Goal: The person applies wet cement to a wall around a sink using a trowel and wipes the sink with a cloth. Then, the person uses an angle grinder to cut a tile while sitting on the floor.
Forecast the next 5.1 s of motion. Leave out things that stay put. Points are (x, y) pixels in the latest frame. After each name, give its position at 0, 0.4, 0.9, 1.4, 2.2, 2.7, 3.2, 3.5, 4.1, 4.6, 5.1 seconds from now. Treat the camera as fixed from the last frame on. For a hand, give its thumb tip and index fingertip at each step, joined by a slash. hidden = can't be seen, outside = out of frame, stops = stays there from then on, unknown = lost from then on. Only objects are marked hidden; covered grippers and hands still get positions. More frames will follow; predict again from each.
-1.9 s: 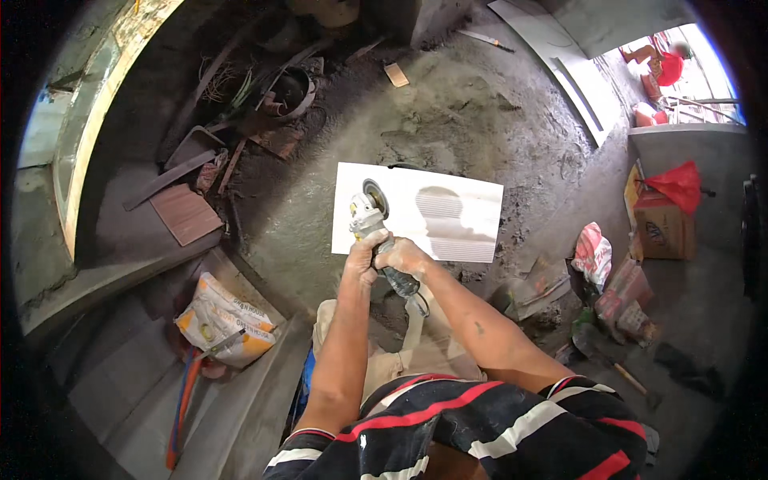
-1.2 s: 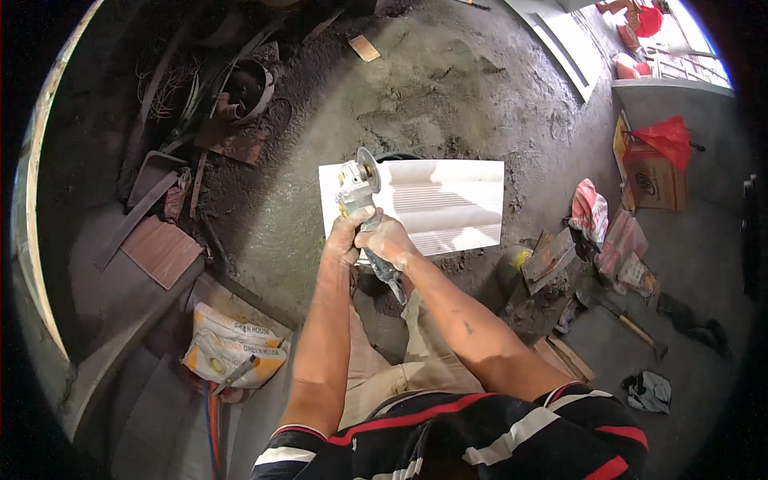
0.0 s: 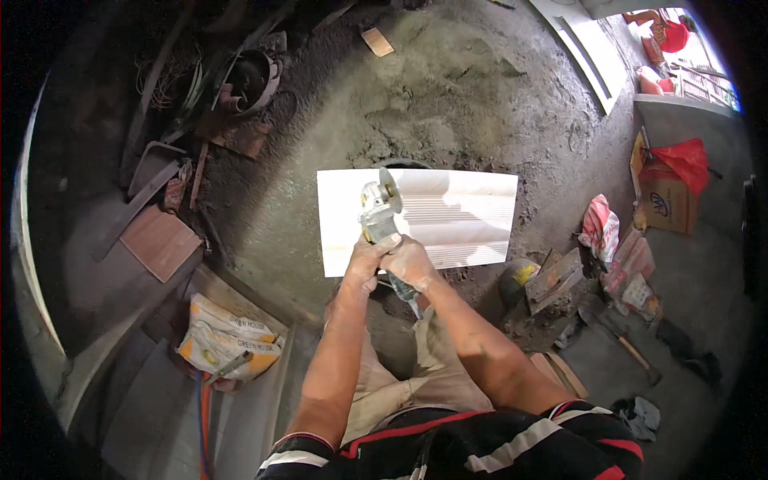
grey angle grinder: (385, 233) (366, 234) (422, 196) (401, 180) (395, 185) (370, 193) (418, 181) (418, 182) (396, 179) (386, 167) (386, 168)
left hand: (397, 236)/(389, 223) (376, 230)/(368, 217) (329, 180)/(325, 187) (311, 185)/(310, 192) (343, 301)/(333, 291) (339, 327)/(327, 320) (272, 390)/(268, 385) (258, 346)/(250, 338) (406, 178)/(397, 182) (396, 166)/(387, 172) (392, 164)/(387, 172)
right hand: (381, 260)/(385, 245) (367, 260)/(373, 245) (420, 203)/(412, 205) (401, 179)/(390, 183) (386, 197)/(386, 198) (365, 217)/(375, 207) (411, 187)/(407, 192) (417, 177)/(403, 187) (399, 170)/(388, 178) (384, 160)/(378, 170) (379, 159)/(376, 169)

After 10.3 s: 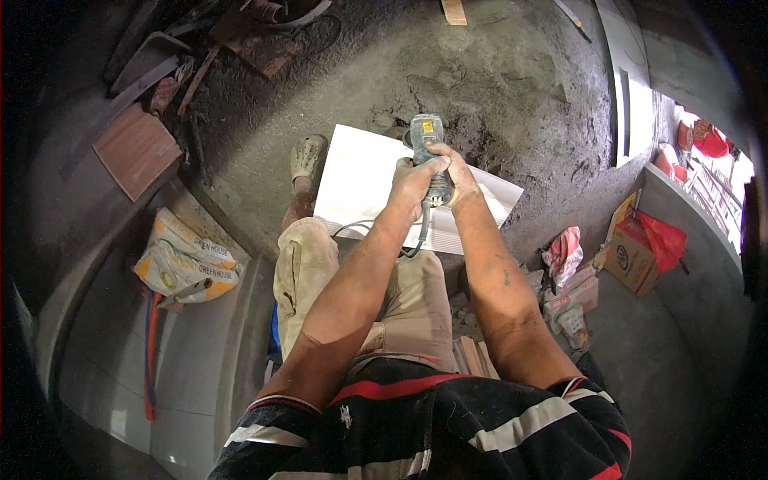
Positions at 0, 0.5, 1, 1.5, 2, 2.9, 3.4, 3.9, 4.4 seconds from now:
left hand: (442, 158)/(428, 160) (447, 157)/(433, 162) (450, 155)/(442, 159) (451, 154)/(447, 160) (449, 153)/(442, 158) stops

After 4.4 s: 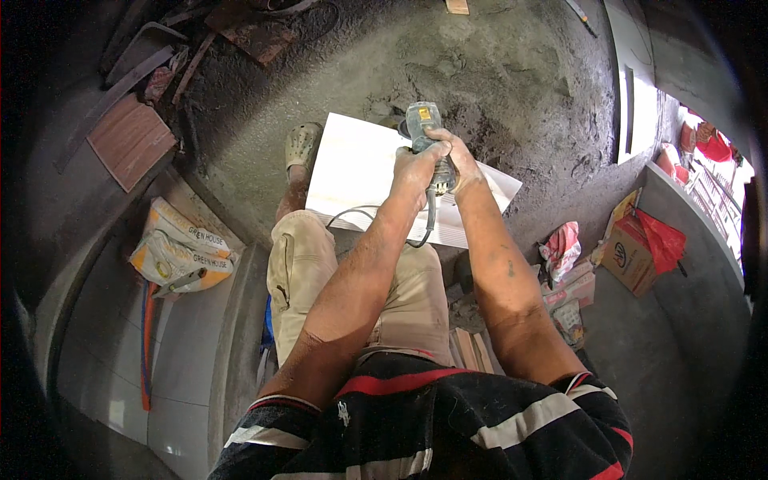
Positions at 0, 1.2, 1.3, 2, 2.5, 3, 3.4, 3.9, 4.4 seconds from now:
grey angle grinder: (430, 148) (444, 133) (438, 134) (436, 136) (433, 136) (432, 136) (432, 135) (443, 137) (453, 141)
left hand: (442, 144)/(436, 151) (340, 128)/(326, 130) (334, 130)/(322, 131) (433, 131)/(444, 132) (432, 130)/(441, 134) (428, 129)/(439, 135) (430, 128)/(442, 136) (442, 131)/(453, 138) (471, 140)/(473, 144)
right hand: (429, 129)/(420, 134) (449, 119)/(430, 130) (441, 118)/(423, 131) (436, 119)/(425, 126) (432, 117)/(426, 123) (431, 117)/(423, 123) (430, 114)/(424, 121) (447, 122)/(438, 130) (453, 122)/(443, 131)

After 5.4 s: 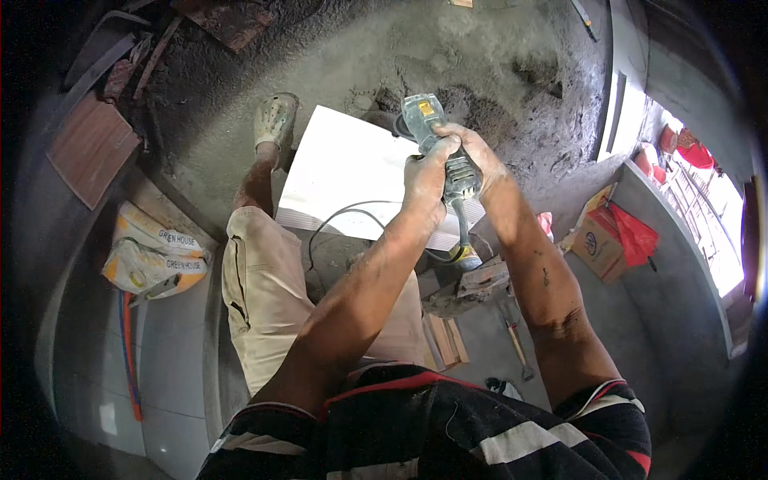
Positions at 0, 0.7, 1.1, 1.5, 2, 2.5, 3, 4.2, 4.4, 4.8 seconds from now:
grey angle grinder: (439, 145) (433, 144) (434, 142) (428, 136) (425, 137) (421, 136) (421, 135) (429, 152) (427, 151) (428, 145)
left hand: (448, 138)/(450, 146) (445, 139)/(436, 150) (439, 132)/(445, 138) (434, 126)/(440, 130) (426, 127)/(434, 129) (423, 126)/(433, 130) (421, 126)/(432, 127) (438, 147)/(444, 150) (436, 146)/(442, 151) (436, 138)/(442, 144)
right hand: (436, 126)/(428, 137) (430, 125)/(424, 138) (427, 124)/(421, 136) (419, 119)/(416, 133) (416, 119)/(411, 135) (413, 120)/(407, 134) (411, 119)/(407, 133) (427, 132)/(419, 142) (426, 132)/(418, 142) (423, 124)/(417, 135)

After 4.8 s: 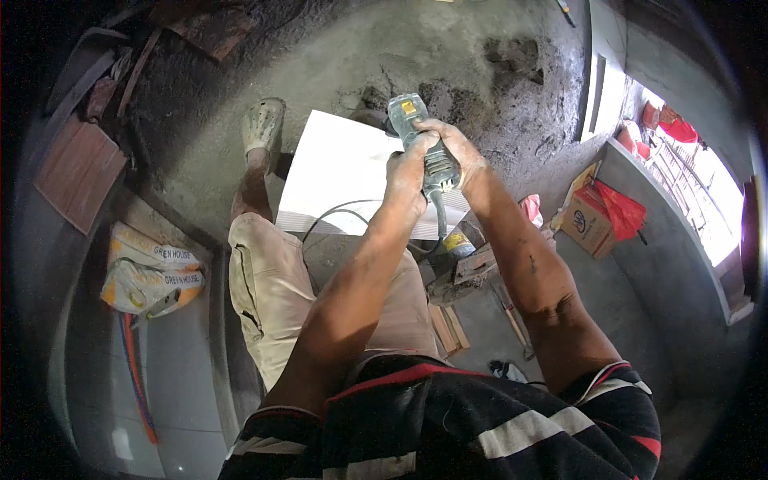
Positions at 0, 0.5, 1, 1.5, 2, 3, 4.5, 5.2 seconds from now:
grey angle grinder: (422, 142) (424, 136) (424, 135) (422, 135) (422, 136) (422, 136) (491, 185) (492, 248)
right hand: (416, 122)/(410, 133) (417, 119)/(410, 130) (416, 115)/(416, 129) (417, 116)/(408, 128) (415, 116)/(405, 130) (412, 117)/(409, 129) (498, 185)/(482, 182) (484, 264)/(479, 247)

